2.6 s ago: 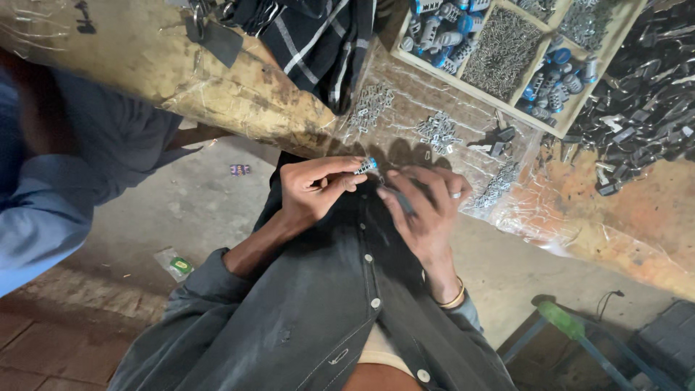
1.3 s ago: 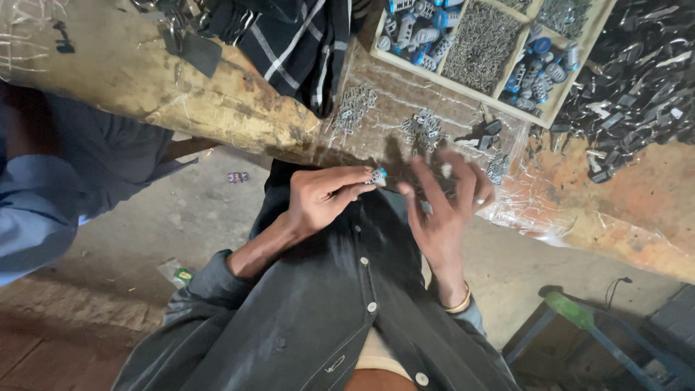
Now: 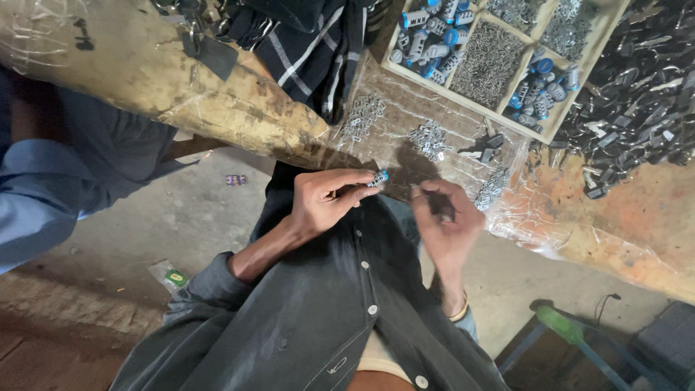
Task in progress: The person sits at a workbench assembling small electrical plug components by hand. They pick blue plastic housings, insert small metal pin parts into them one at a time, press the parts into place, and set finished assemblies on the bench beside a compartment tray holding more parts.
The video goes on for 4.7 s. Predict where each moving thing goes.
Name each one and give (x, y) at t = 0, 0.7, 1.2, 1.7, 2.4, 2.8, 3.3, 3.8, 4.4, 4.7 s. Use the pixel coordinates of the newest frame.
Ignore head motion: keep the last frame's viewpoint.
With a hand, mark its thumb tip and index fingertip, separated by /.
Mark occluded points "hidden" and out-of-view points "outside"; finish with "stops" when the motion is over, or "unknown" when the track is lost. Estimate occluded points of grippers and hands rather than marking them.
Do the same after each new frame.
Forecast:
blue-capped slotted metal cylinder: (378, 178) (375, 178) (376, 178) (381, 178) (352, 165) (358, 166) (356, 168) (319, 156) stops
left hand: (368, 191)/(369, 175) (364, 190)/(365, 175) (368, 191)/(368, 176) (364, 190)/(369, 178) (345, 177)/(342, 164) (352, 180)/(350, 164) (343, 179)/(346, 169) (314, 167)/(309, 155) stops
right hand: (420, 193)/(430, 183) (404, 211)/(404, 201) (395, 195)/(399, 192) (381, 192)/(395, 185) (380, 186)/(384, 173) (374, 183)/(375, 171) (363, 183)/(366, 169) (351, 174)/(355, 151) (336, 184)/(350, 142) (331, 173)/(345, 132)

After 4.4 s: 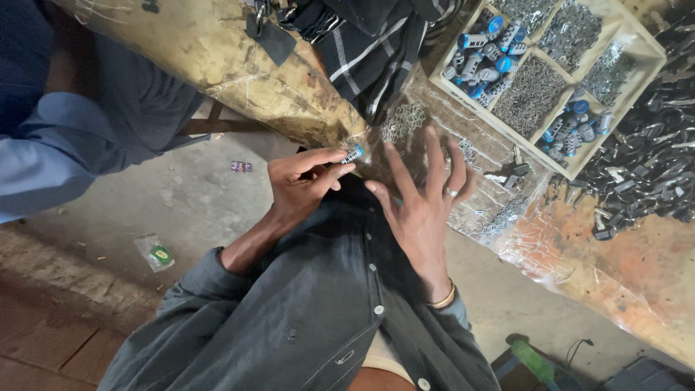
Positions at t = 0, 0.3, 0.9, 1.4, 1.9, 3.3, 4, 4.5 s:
blue-capped slotted metal cylinder: (352, 155) (349, 153) (372, 169) (396, 183) (401, 185) (427, 206) (431, 205) hidden
bunch of black-headed keys: (511, 173) (511, 173) (511, 173) (511, 173) (511, 173) (463, 199) (459, 213) hidden
left hand: (345, 166)/(341, 152) (342, 164)/(339, 150) (363, 181)/(362, 167) (385, 194)/(387, 178) (383, 196)/(389, 186) (417, 215)/(431, 201) (420, 222)/(432, 207) (405, 244)/(417, 223)
right hand: (365, 185)/(387, 146) (362, 173)/(383, 136) (391, 200)/(412, 171) (416, 199)/(419, 192) (398, 200)/(418, 186) (453, 197)/(452, 200) (443, 200)/(451, 191) (633, 215)/(676, 210)

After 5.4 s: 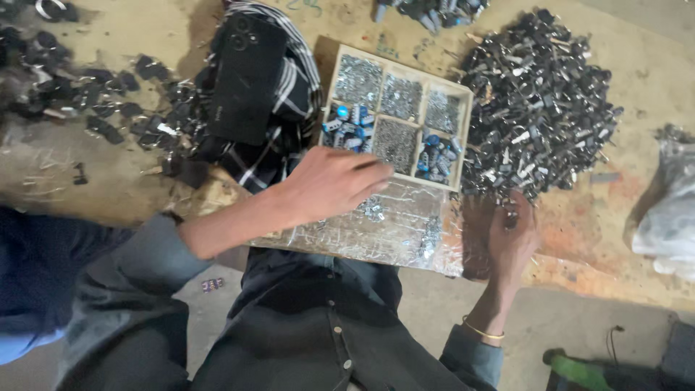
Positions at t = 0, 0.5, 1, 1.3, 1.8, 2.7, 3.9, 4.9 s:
blue-capped slotted metal cylinder: hidden hidden (425, 123) (390, 141) (390, 141) (386, 143) (384, 146) (382, 148)
bunch of black-headed keys: (510, 214) (506, 233) (439, 212) hidden hidden hidden hidden hidden
left hand: (383, 188)/(384, 175) (439, 142)/(447, 136) (432, 130)/(436, 121) (386, 145)/(388, 133) (384, 150)/(384, 136) stops
right hand: (504, 206)/(514, 189) (491, 219)/(499, 231) (422, 201)/(429, 191) (406, 169)/(411, 163) (406, 145)/(406, 135) (399, 149)/(398, 136) (396, 150)/(392, 141) (390, 151)/(388, 143)

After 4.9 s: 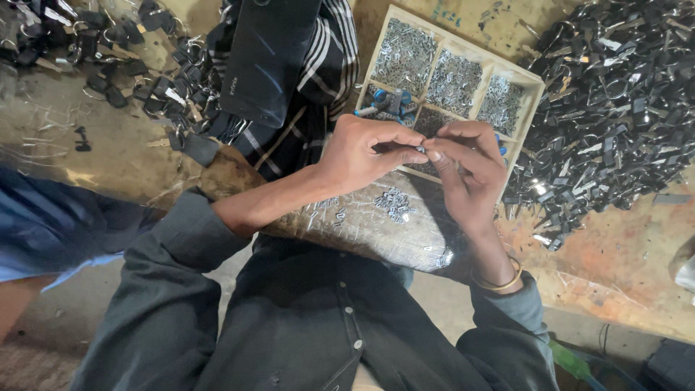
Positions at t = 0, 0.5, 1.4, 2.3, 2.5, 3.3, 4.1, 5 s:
blue-capped slotted metal cylinder: (421, 149) (428, 148) (432, 144) (432, 147) (432, 146) (427, 149) (405, 176) (367, 248)
left hand: (420, 157)/(421, 136) (420, 153)/(425, 137) (419, 152)/(421, 138) (418, 154)/(420, 141) (417, 154)/(420, 142) (418, 156)/(420, 144) (392, 181)/(393, 169) (357, 258)/(360, 243)
right hand: (429, 153)/(429, 144) (438, 149)/(440, 141) (452, 136)/(459, 136) (436, 155)/(433, 139) (449, 143)/(448, 133) (436, 151)/(437, 139) (425, 256)/(442, 241) (387, 258)/(407, 241)

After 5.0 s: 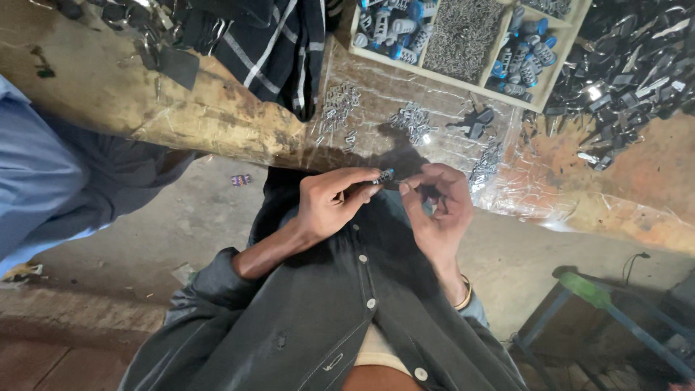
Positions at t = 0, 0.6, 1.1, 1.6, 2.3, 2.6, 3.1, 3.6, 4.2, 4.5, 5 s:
right hand: (405, 187)/(428, 166) (392, 195)/(394, 181) (403, 196)/(420, 175) (397, 190)/(401, 181) (465, 166)/(485, 146) (419, 201)/(433, 188) (399, 189)/(403, 181) (388, 191)/(402, 180) (391, 194)/(399, 187) (387, 191)/(400, 185) (404, 185)/(422, 161)

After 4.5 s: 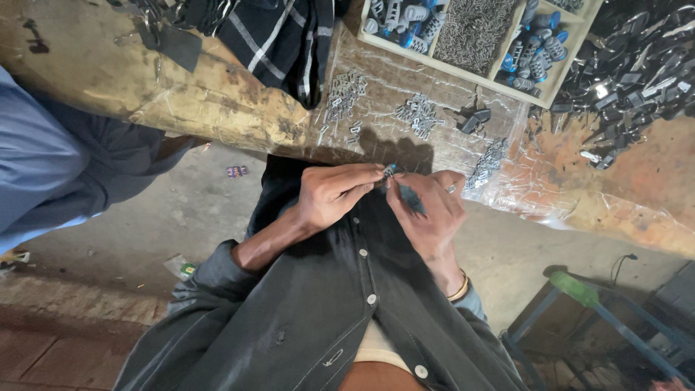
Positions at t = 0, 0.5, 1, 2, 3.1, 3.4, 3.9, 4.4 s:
blue-capped slotted metal cylinder: (389, 172) (381, 170) (378, 167) (360, 164) (359, 161) (363, 162) (373, 166) (375, 165)
left hand: (373, 183)/(377, 172) (367, 180)/(371, 168) (367, 179)/(370, 164) (345, 176)/(348, 164) (348, 174)/(347, 161) (351, 174)/(351, 161) (362, 178)/(363, 162) (359, 177)/(364, 166)
right hand: (391, 184)/(404, 178) (408, 179)/(427, 154) (394, 183)/(397, 173) (389, 181)/(392, 174) (377, 168)/(391, 147) (381, 186)/(415, 156) (394, 179)/(400, 171) (377, 181)/(392, 170)

